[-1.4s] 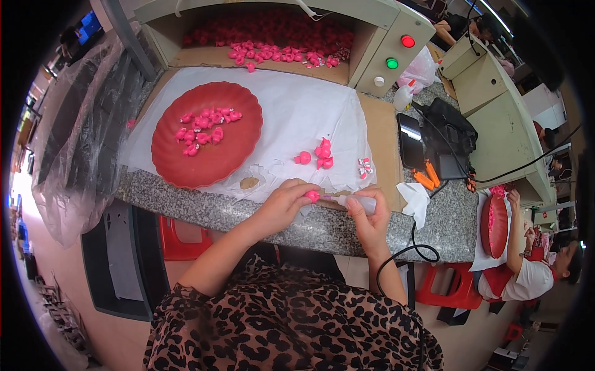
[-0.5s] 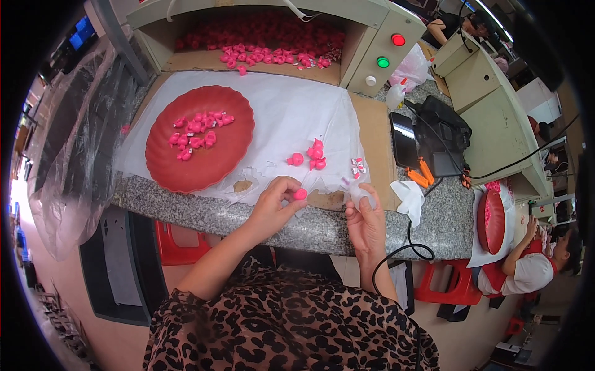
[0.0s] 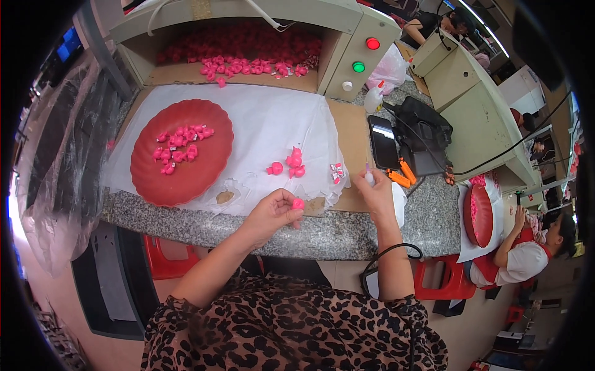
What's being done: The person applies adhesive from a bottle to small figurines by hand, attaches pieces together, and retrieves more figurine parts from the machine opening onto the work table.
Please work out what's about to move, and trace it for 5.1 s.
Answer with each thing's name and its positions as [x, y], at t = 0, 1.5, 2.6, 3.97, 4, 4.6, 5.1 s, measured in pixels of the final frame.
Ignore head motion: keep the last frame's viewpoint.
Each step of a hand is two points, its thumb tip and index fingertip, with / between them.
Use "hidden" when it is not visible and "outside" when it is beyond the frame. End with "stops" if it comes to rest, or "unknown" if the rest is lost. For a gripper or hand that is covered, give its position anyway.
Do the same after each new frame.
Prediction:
small translucent glue bottle: [369, 178] [327, 214] [322, 215] [321, 218] stops
small pink figurine: [297, 204] [295, 206] [301, 211] [302, 212] [302, 213] [290, 207] [198, 163]
left hand: [302, 213]/[298, 207] [297, 212]/[300, 202] [304, 217]/[312, 206] [307, 219]/[313, 218] [308, 219]/[314, 218] [287, 211]/[302, 204] [253, 177]/[260, 164]
right hand: [357, 181]/[359, 179] [309, 210]/[308, 207] [312, 209]/[308, 209] [312, 214]/[305, 216] [313, 214]/[306, 216] [319, 205]/[310, 214] [324, 206]/[312, 209]

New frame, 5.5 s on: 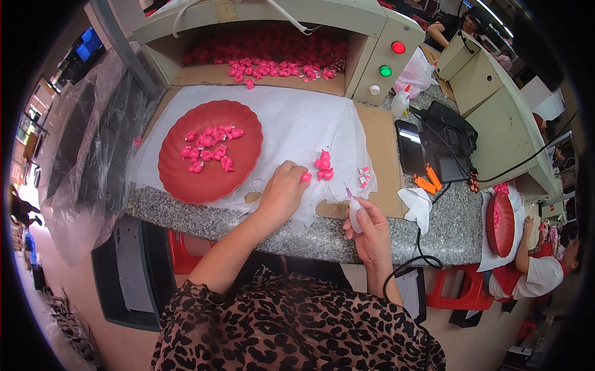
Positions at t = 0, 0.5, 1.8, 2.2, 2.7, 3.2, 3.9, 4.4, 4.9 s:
small translucent glue bottle: [355, 213] [354, 217] [354, 215] [357, 212] [355, 211] [354, 212] [355, 213] [390, 186] [384, 186]
small pink figurine: [306, 177] [307, 196] [308, 197] [312, 201] [307, 202] [307, 201] [305, 200] [321, 201] [325, 203]
left hand: [307, 183]/[305, 173] [311, 204]/[307, 195] [312, 206]/[307, 197] [307, 205]/[313, 194] [304, 208]/[314, 198] [304, 207]/[313, 198] [308, 209]/[306, 198] [323, 210]/[319, 202] [325, 212]/[330, 197]
right hand: [360, 211]/[355, 203] [351, 217]/[353, 211] [348, 214]/[352, 210] [353, 213]/[356, 207] [348, 211]/[352, 207] [347, 212]/[352, 207] [351, 212]/[353, 207] [379, 187]/[382, 188] [370, 188]/[374, 187]

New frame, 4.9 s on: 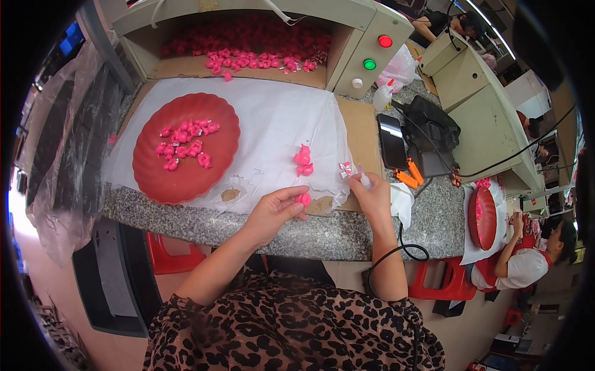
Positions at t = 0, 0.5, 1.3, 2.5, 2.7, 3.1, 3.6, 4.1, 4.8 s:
small translucent glue bottle: [364, 181] [336, 207] [328, 211] [326, 218] [327, 218] [327, 217] [328, 226] [330, 222] [336, 214]
small pink figurine: [304, 199] [303, 206] [303, 211] [305, 207] [307, 207] [308, 209] [239, 170] [211, 144] [211, 144]
small pink figurine: [301, 159] [301, 159] [301, 159] [301, 159] [301, 159] [301, 159] [301, 159] [303, 157] [288, 194]
tiny silver figurine piece: hidden [311, 208] [310, 214] hidden hidden [310, 207] [249, 164] hidden hidden
left hand: [304, 209]/[309, 192] [304, 212]/[309, 201] [305, 216]/[307, 205] [310, 211]/[322, 212] [313, 211]/[322, 213] [311, 214]/[317, 203] [237, 176]/[256, 168] [311, 180]/[308, 168] [292, 203]/[288, 193]
right hand: [350, 183]/[354, 182] [317, 211]/[316, 209] [314, 210]/[310, 210] [315, 211]/[308, 212] [317, 210]/[311, 213] [322, 205]/[317, 211] [324, 205]/[319, 213] [340, 205]/[329, 207] [331, 213]/[336, 205]

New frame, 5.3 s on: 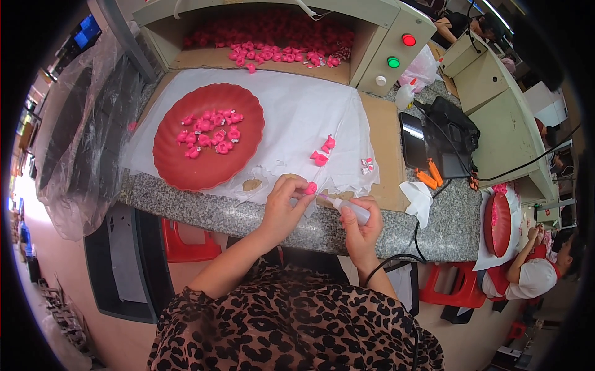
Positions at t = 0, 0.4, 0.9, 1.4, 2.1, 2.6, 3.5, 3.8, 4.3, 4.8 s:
small translucent glue bottle: [353, 211] [352, 212] [358, 206] [361, 203] [361, 203] [361, 203] [360, 205] [358, 208] [391, 191] [386, 164]
small pink figurine: [310, 188] [309, 188] [311, 189] [311, 197] [311, 199] [312, 198] [310, 195] [308, 193] [316, 191] [325, 188]
left hand: [312, 197]/[308, 188] [312, 197]/[308, 188] [311, 197]/[310, 189] [307, 198]/[318, 193] [307, 198]/[318, 195] [307, 199]/[318, 195] [307, 201]/[314, 192] [309, 201]/[311, 191] [321, 201]/[316, 195] [325, 195]/[323, 195]
right hand: [346, 211]/[352, 206] [345, 211]/[350, 207] [354, 205]/[358, 201] [355, 202]/[358, 198] [354, 200]/[358, 197] [355, 200]/[358, 197] [354, 203]/[357, 202] [354, 205]/[356, 203] [386, 190]/[389, 180] [374, 166]/[377, 163]

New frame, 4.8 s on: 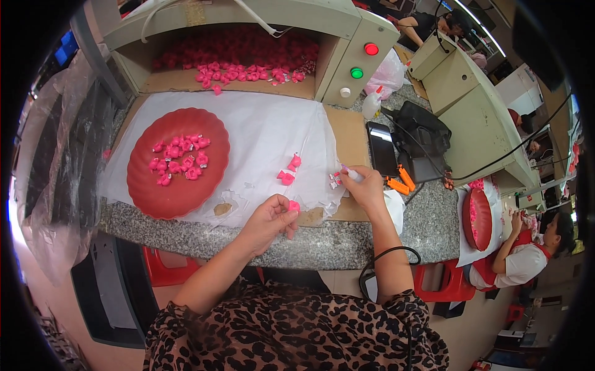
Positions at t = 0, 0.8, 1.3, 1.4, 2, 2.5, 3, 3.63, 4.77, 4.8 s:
small translucent glue bottle: [355, 175] [345, 196] [325, 218] [325, 218] [319, 227] [312, 235] [310, 236] [310, 237] stops
small pink figurine: [294, 206] [297, 211] [294, 215] [294, 215] [296, 216] [296, 221] [297, 220] [300, 219] [217, 179] [203, 174]
tiny silver figurine piece: hidden [324, 198] [305, 217] [304, 216] [304, 218] hidden hidden hidden hidden hidden
left hand: [295, 213]/[293, 213] [295, 217]/[301, 204] [297, 222]/[302, 208] [297, 222]/[302, 210] [299, 222]/[303, 210] [301, 227]/[310, 225] [303, 227]/[310, 224] [307, 226]/[310, 222] [207, 183]/[230, 173] [202, 179]/[224, 169]
right hand: [343, 178]/[347, 175] [329, 200]/[328, 199] [309, 222]/[310, 223] [308, 222]/[309, 223] [307, 219]/[303, 220] [307, 223]/[300, 224] [308, 222]/[300, 223] [311, 220]/[304, 223] stops

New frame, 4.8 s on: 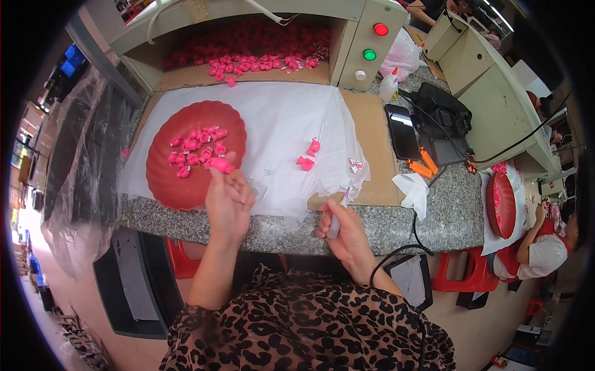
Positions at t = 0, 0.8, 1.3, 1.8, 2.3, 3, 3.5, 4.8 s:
small translucent glue bottle: [336, 222] [361, 194] [348, 204] [345, 204] [350, 199] stops
small pink figurine: [220, 165] [195, 169] stops
small pink figurine: [306, 163] [301, 180] [299, 187] stops
left hand: [219, 170]/[241, 158] [307, 192]/[306, 183] [305, 195]/[303, 185] unknown
right hand: [334, 202]/[326, 211] [351, 196]/[359, 184] [342, 204]/[347, 198] [338, 205]/[345, 199] [344, 199]/[349, 194] unknown

